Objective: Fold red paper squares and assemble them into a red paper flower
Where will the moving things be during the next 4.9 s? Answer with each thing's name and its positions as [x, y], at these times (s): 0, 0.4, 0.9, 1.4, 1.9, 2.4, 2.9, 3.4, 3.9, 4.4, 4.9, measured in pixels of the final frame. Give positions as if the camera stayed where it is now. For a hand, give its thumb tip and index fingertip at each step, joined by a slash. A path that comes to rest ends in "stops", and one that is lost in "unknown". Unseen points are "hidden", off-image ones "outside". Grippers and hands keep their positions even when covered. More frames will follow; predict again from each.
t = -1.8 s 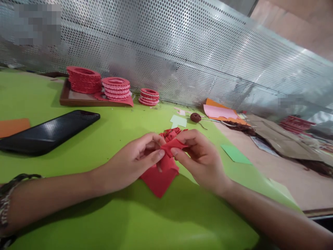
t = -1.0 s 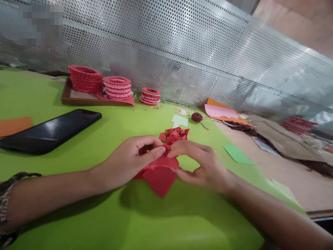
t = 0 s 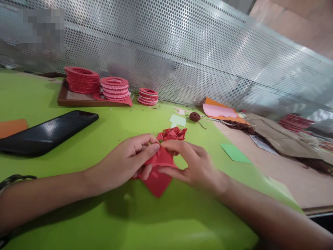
folded red paper piece: [160, 156] [159, 156] [159, 150] [158, 148] [158, 148] [158, 149] [157, 151] [161, 143] [160, 145] [161, 155] [159, 151]
left hand: [162, 147]/[159, 159] [162, 145]/[169, 152] [163, 156]/[154, 180] [163, 158]/[158, 178] [162, 157]/[158, 177] [163, 157]/[156, 182] [162, 158]/[155, 185] [161, 149]/[160, 163] [162, 150]/[163, 163] [161, 153]/[160, 158] [162, 151]/[163, 159]
right hand: [159, 166]/[160, 155] [162, 168]/[164, 164] [167, 150]/[166, 157] [172, 143]/[170, 153] [173, 146]/[171, 151] [174, 147]/[170, 151] [169, 151]/[171, 154] [172, 150]/[174, 148] [174, 154]/[171, 161] [166, 155]/[167, 155] [169, 151]/[168, 148]

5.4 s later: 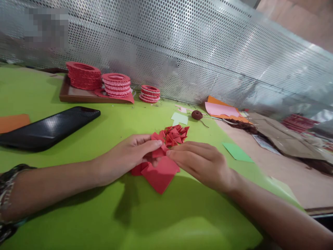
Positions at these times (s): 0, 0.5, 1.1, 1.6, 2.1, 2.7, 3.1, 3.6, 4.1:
folded red paper piece: [159, 147] [157, 153] [156, 158] [160, 152] [162, 156] [164, 156] [165, 149] stops
left hand: [165, 143]/[162, 154] [169, 163]/[166, 167] [163, 162]/[159, 173] [165, 152]/[153, 167] [165, 156]/[154, 170] [169, 156]/[164, 171] [164, 157]/[161, 170] [165, 155]/[163, 170] [166, 153]/[163, 174]
right hand: [175, 160]/[168, 162] [167, 168]/[163, 154] [167, 162]/[166, 165] [173, 168]/[167, 164] [170, 165]/[169, 163] [179, 169]/[173, 174] [174, 149]/[173, 150] [171, 151]/[170, 147] [172, 158]/[172, 165]

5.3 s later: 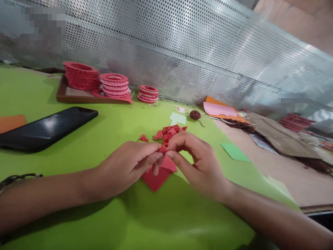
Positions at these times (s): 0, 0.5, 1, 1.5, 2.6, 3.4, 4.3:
folded red paper piece: [163, 149] [164, 158] [171, 140] hidden hidden hidden hidden
folded red paper piece: hidden hidden hidden [152, 168] [167, 141] [168, 140] [172, 140]
stack of red paper squares: [157, 176] [157, 176] [159, 170] [151, 172] [160, 156] stops
left hand: [159, 154]/[154, 175] [164, 166]/[150, 170] [163, 165]/[156, 156] [147, 184]/[158, 152] [171, 145]/[168, 150] [166, 136]/[165, 141] [168, 143]/[168, 152]
right hand: [168, 151]/[170, 157] [167, 160]/[168, 163] [173, 140]/[171, 139] [161, 191]/[151, 165] [172, 143]/[169, 126] [171, 143]/[168, 143] [175, 138]/[174, 144]

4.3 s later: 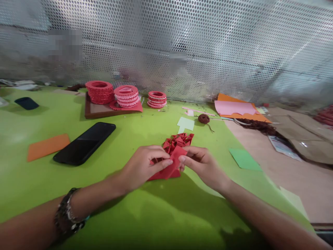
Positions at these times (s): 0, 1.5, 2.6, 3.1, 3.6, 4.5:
folded red paper piece: [175, 159] [175, 164] [171, 155] [169, 158] [172, 166] [173, 165]
left hand: [172, 161]/[172, 167] [175, 167]/[173, 174] [172, 156]/[168, 165] [171, 155]/[170, 158] [172, 161]/[175, 164] [172, 162]/[176, 169]
right hand: [177, 159]/[176, 163] [176, 156]/[184, 174] [168, 167]/[179, 184] [177, 168]/[171, 169] [176, 167]/[178, 173] [178, 162]/[183, 169]

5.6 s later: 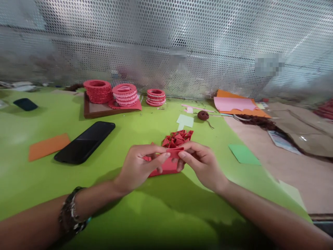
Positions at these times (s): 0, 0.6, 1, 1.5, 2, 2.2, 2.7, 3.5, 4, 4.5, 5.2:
folded red paper piece: [173, 153] [173, 158] [173, 162] [175, 167] [176, 155] [175, 157] [165, 153] [168, 149] [175, 157] [169, 159] [172, 161]
left hand: [168, 155]/[171, 164] [171, 157]/[169, 165] [170, 158]/[166, 171] [174, 170]/[179, 176] [174, 158]/[176, 156] [172, 156]/[169, 152] [173, 160]/[175, 146] [171, 156]/[171, 147] [171, 162]/[169, 170] [171, 153]/[174, 163] [171, 156]/[170, 166]
right hand: [178, 153]/[176, 156] [180, 154]/[179, 164] [178, 157]/[179, 169] [175, 165]/[170, 167] [179, 166]/[177, 158] [183, 163]/[174, 166] [179, 158]/[175, 162] [175, 156]/[177, 161] [172, 160]/[172, 158] [182, 162]/[175, 165] [173, 160]/[174, 161]

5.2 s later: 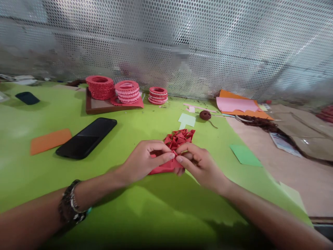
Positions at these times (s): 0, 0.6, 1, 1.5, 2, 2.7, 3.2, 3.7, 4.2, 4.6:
folded red paper piece: [174, 159] [173, 161] [168, 158] [170, 151] [169, 152] [171, 148] [165, 153] [168, 153] stops
left hand: [174, 154]/[172, 163] [173, 156]/[170, 168] [171, 148]/[174, 157] [174, 154]/[172, 167] [175, 156]/[174, 166] [173, 153]/[168, 168] [171, 153]/[166, 170] [173, 154]/[177, 163] [172, 148]/[170, 162] [175, 156]/[170, 166]
right hand: [176, 157]/[176, 159] [174, 159]/[177, 169] [179, 158]/[175, 161] [181, 150]/[178, 158] [181, 153]/[179, 154] [181, 157]/[177, 161] [177, 156]/[178, 158] [179, 156]/[180, 158] [183, 165]/[177, 167] [179, 169]/[174, 168]

